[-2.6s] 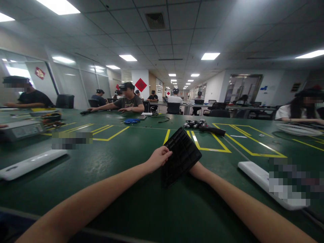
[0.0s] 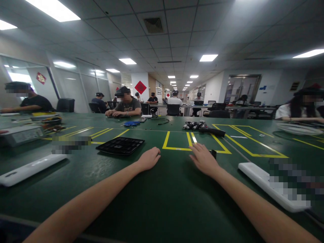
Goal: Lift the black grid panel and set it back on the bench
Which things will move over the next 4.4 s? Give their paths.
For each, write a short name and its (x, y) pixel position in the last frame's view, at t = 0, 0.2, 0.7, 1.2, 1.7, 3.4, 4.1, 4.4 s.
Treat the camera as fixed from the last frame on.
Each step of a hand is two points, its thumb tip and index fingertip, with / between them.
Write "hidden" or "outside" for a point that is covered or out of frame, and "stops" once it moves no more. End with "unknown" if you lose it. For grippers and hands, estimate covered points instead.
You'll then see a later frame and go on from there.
black grid panel: (122, 145) (122, 145) (122, 145) (118, 146) (145, 137) (176, 164) stops
small glossy black bracket: (211, 153) (211, 153) (211, 153) (211, 153) (184, 154) hidden hidden hidden
left hand: (160, 156)/(160, 157) (156, 156)/(157, 157) (125, 137)/(125, 136) (120, 147)/(114, 149) (142, 142)/(138, 145) (166, 160)/(165, 160) (168, 161)/(166, 161) (167, 159)/(163, 165)
right hand: (191, 156)/(189, 148) (203, 152)/(204, 147) (203, 153)/(204, 150) (200, 155)/(203, 148) (188, 160)/(187, 152) unknown

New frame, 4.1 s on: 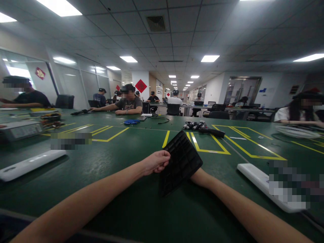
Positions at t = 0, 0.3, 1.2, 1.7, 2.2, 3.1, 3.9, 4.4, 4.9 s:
black grid panel: (180, 162) (178, 162) (178, 163) (179, 163) (168, 149) (116, 146) (116, 146) (118, 145) (131, 139)
small glossy black bracket: hidden hidden hidden hidden (186, 157) (209, 155) (209, 155) (205, 152) (200, 150)
left hand: (171, 159)/(169, 159) (170, 157)/(166, 163) (169, 160)/(168, 160) (168, 157)/(167, 156) (161, 151)/(158, 147) (153, 154)/(160, 153) (156, 141)/(153, 143) (120, 141)/(115, 140) (131, 141)/(125, 143)
right hand: (178, 165)/(171, 160) (178, 166)/(170, 160) (178, 166)/(170, 160) (178, 166)/(170, 159) (184, 161)/(181, 153) (182, 164)/(183, 156) (208, 149)/(210, 146) (204, 150)/(206, 149) (199, 153)/(199, 148)

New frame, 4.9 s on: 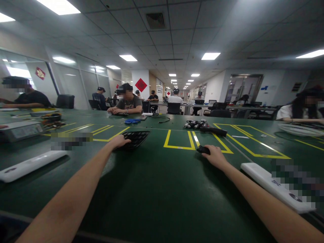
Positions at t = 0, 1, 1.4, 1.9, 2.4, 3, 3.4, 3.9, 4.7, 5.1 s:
black grid panel: (131, 139) (190, 158) (194, 162) (197, 161) (195, 161) (195, 162) (194, 161) (192, 159) (130, 140) (132, 141)
small glossy black bracket: (205, 150) hidden hidden hidden hidden hidden hidden hidden (214, 151) (222, 154)
left hand: (131, 141)/(125, 143) (182, 160)/(179, 153) (184, 164)/(182, 155) (170, 151)/(170, 148) (178, 157)/(179, 155) (180, 160)/(181, 160) (178, 157)/(178, 156) (182, 164)/(180, 155) (134, 140)/(126, 143) (152, 141)/(153, 143)
right hand: (203, 153)/(203, 148) (189, 163)/(185, 153) (190, 167)/(182, 157) (191, 167)/(183, 154) (190, 166)/(180, 155) (189, 167)/(181, 154) (188, 166)/(180, 155) (188, 166)/(180, 154) (214, 153)/(213, 148) (199, 153)/(198, 146)

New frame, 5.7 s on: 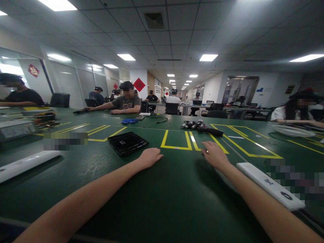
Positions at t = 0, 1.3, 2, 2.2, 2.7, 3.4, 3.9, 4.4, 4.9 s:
black grid panel: (128, 143) (180, 153) (188, 164) (186, 164) stops
left hand: (163, 154)/(158, 157) (176, 154)/(174, 151) (164, 151)/(164, 150) (172, 151)/(169, 156) (171, 161)/(172, 162) (172, 162)/(174, 163) (175, 160)/(173, 161) (173, 160)/(174, 159) (176, 164)/(175, 157)
right hand: (202, 149)/(201, 144) (187, 164)/(183, 154) (185, 168)/(179, 158) stops

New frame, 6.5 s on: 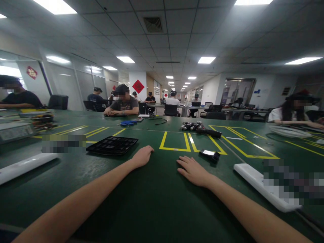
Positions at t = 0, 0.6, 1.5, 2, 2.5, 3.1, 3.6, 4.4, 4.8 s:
black grid panel: (113, 145) (113, 145) (111, 146) (165, 144) (181, 166) (178, 165) stops
small glossy black bracket: (209, 155) (208, 154) (207, 154) (183, 156) hidden hidden hidden hidden hidden
left hand: (150, 152)/(154, 152) (152, 153)/(149, 154) (117, 147)/(109, 147) (159, 146)/(158, 146) (174, 167)/(171, 160) (160, 151)/(158, 155) (168, 161)/(167, 160) (167, 159)/(163, 165) (167, 163)/(167, 163)
right hand: (178, 170)/(176, 161) (205, 153)/(206, 150) (205, 155)/(206, 151) (183, 161)/(181, 150) (178, 169)/(172, 162) (177, 170)/(171, 159) stops

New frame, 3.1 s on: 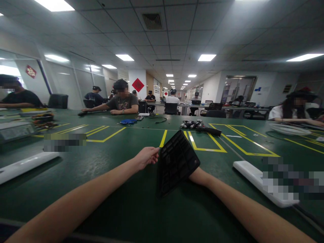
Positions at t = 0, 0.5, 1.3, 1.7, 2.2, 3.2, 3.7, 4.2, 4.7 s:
black grid panel: (177, 162) (177, 163) (176, 163) (176, 163) (176, 163) (112, 143) stops
left hand: (160, 149)/(158, 153) (167, 158)/(167, 158) (166, 157)/(163, 162) (166, 160)/(166, 160) (164, 155)/(162, 155) (117, 143)/(109, 147) (149, 149)/(150, 151) (154, 152)/(149, 153) (136, 136)/(135, 139)
right hand: (176, 167)/(171, 156) (176, 167)/(170, 159) (174, 167)/(168, 160) (175, 168)/(169, 158) (175, 167)/(169, 157) (200, 154)/(200, 148) (175, 168)/(175, 155) (186, 156)/(184, 146) (198, 153)/(200, 150)

